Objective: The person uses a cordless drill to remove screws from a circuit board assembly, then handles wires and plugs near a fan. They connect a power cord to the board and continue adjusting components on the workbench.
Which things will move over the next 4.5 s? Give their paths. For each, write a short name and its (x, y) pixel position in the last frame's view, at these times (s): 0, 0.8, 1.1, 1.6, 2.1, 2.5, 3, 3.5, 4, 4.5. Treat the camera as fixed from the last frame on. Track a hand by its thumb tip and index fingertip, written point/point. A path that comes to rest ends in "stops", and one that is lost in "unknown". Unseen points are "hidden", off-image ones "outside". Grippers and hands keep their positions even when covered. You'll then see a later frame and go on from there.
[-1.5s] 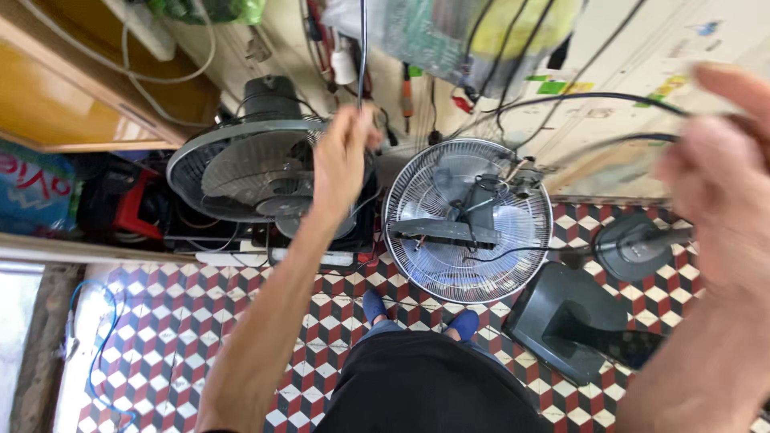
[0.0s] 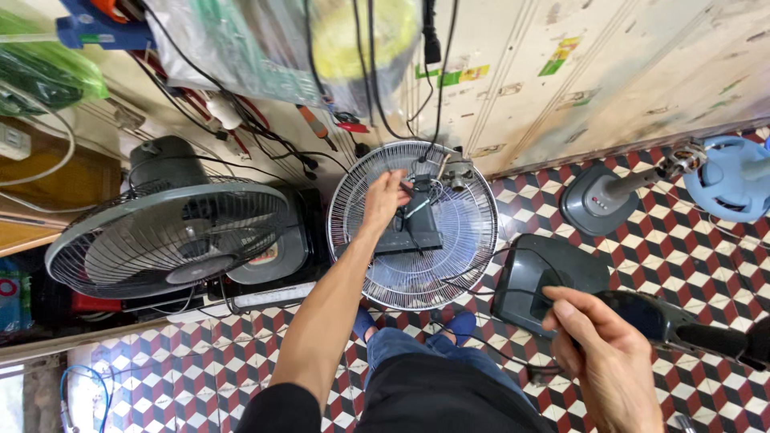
black power cord: (547, 303) (565, 254) (560, 253) (541, 226) (541, 183) (533, 174) (549, 220) (538, 272) (484, 265) (462, 273)
long clear plastic bag of parts: (301, 42) (301, 42) (301, 42) (301, 42) outside outside (285, 71) stops
left hand: (398, 173)/(405, 174) (398, 200)/(414, 201) (396, 201)/(412, 201) (383, 165)/(338, 145) (398, 32)/outside (361, 81)/(269, 23) (382, 205)/(363, 188) (413, 174)/(420, 175) (416, 183)/(459, 187) (405, 182)/(453, 195)
right hand: (565, 305)/(549, 294) (576, 257)/(566, 247) (571, 254)/(561, 242) (557, 232)/(543, 219) (543, 165)/(526, 150) (535, 150)/(522, 134) (560, 219)/(547, 206) (549, 265)/(536, 254) (492, 267)/(478, 255) (474, 279)/(463, 267)

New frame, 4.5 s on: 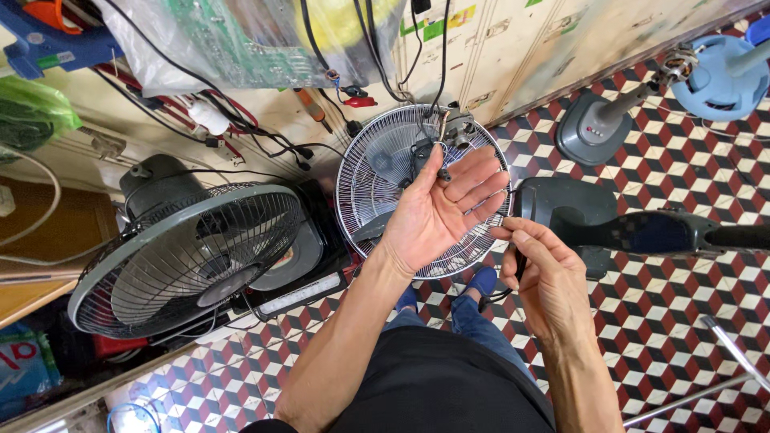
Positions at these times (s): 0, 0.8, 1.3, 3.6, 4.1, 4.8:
black power cord: (511, 229) (488, 227) (480, 248) outside outside outside
long clear plastic bag of parts: (247, 42) (247, 42) (247, 42) (247, 42) (247, 42) outside
left hand: (431, 148)/(487, 150) (475, 202)/(501, 197) (459, 228)/(470, 238) unknown
right hand: (523, 232)/(507, 222) (489, 237)/(486, 225) (477, 257)/(486, 245) (554, 165)/(514, 172) outside outside

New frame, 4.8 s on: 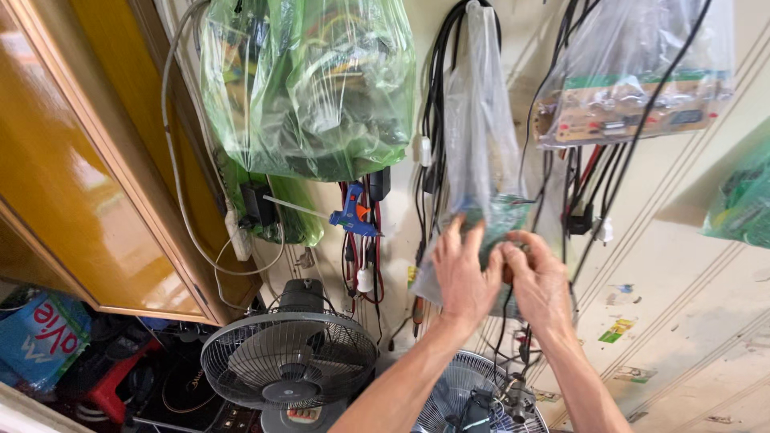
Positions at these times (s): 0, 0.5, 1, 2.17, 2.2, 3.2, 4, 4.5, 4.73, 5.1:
black power cord: (510, 271) (581, 220) (593, 212) (534, 355) (535, 356) (516, 351) (667, 310) (749, 347) (738, 341) (728, 330)
long clear plastic bag of parts: (481, 186) (503, 198) (501, 216) (510, 243) (509, 244) (488, 287) (468, 197) stops
left hand: (499, 244)/(478, 221) (616, 253)/(540, 216) (647, 268)/(556, 212) (640, 267)/(578, 227) (639, 268)/(578, 227) (602, 298)/(558, 250) (457, 268)/(452, 256) (498, 290)/(491, 277) (560, 318)/(558, 308) (496, 304)/(492, 274)
right hand: (512, 248)/(512, 236) (572, 227)/(570, 229) (579, 223)/(585, 219) (537, 260)/(540, 257) (536, 261)/(539, 258) (540, 263)/(543, 265) (669, 304)/(670, 310) (755, 334)/(739, 339) (739, 333)/(721, 336) (734, 319)/(716, 321)

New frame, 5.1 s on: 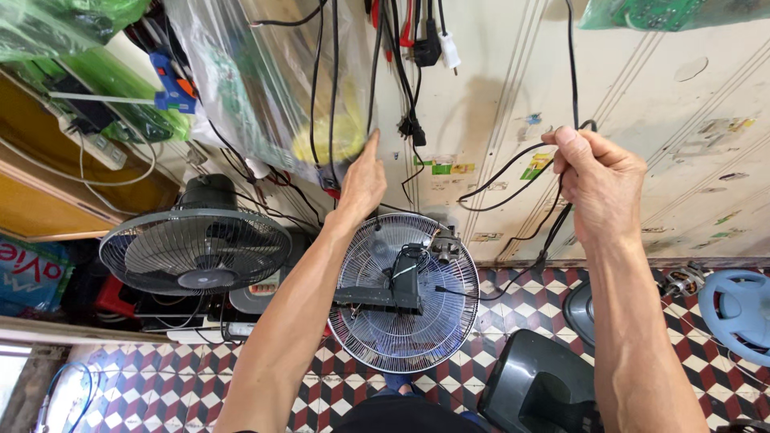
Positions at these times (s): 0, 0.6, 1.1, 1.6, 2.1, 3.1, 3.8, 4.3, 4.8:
black power cord: (559, 147) (581, 142) (574, 140) (582, 145) (593, 106) (544, 130) (671, 254) (603, 417) outside
left hand: (377, 164)/(372, 131) (387, 104)/(369, 100) (408, 64)/(381, 39) (407, 67)/(416, 51) outside/(443, 5) outside (541, 280)/(557, 272) (521, 416)/(539, 406) (485, 317)/(498, 305)
right hand: (564, 132)/(551, 139) (584, 131)/(565, 138) (576, 133)/(557, 138) (588, 131)/(572, 126) (591, 118)/(576, 90) (548, 147)/(522, 137) (675, 222)/(616, 217) (664, 371)/(643, 367) outside

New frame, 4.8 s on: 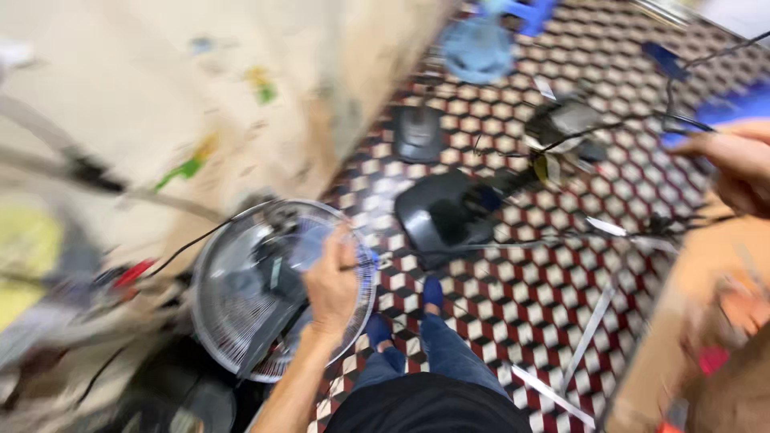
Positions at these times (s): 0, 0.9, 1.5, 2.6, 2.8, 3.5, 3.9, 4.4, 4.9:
black power cord: (668, 120) outside outside outside outside outside outside outside outside
left hand: (355, 238)/(352, 219) outside outside outside outside outside outside outside outside

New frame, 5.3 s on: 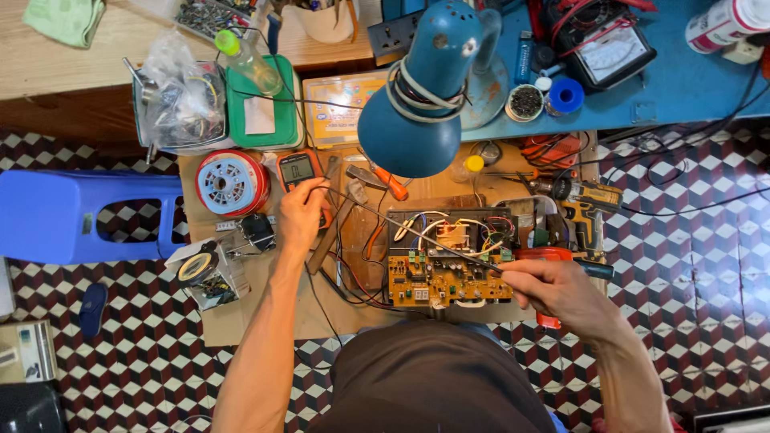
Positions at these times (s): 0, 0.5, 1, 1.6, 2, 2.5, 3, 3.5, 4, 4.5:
black power cord: (415, 233) (441, 220) (427, 285) (426, 285) (453, 279) (475, 178) (482, 177) (489, 182) (495, 178) (489, 176)
left hand: (320, 186)/(323, 178) (305, 246)/(304, 236) (333, 275)/(325, 261) (333, 274)/(325, 260) (339, 261)/(329, 241) (375, 221)/(369, 217) (387, 203)/(382, 200) (392, 203)/(404, 219) stops
right hand: (505, 270)/(499, 284) (566, 227)/(566, 219) (498, 239)/(501, 221) (494, 234)/(497, 215) (588, 238)/(596, 215) (555, 232)/(561, 231) (537, 220)/(529, 227) (535, 224)/(528, 221) stops

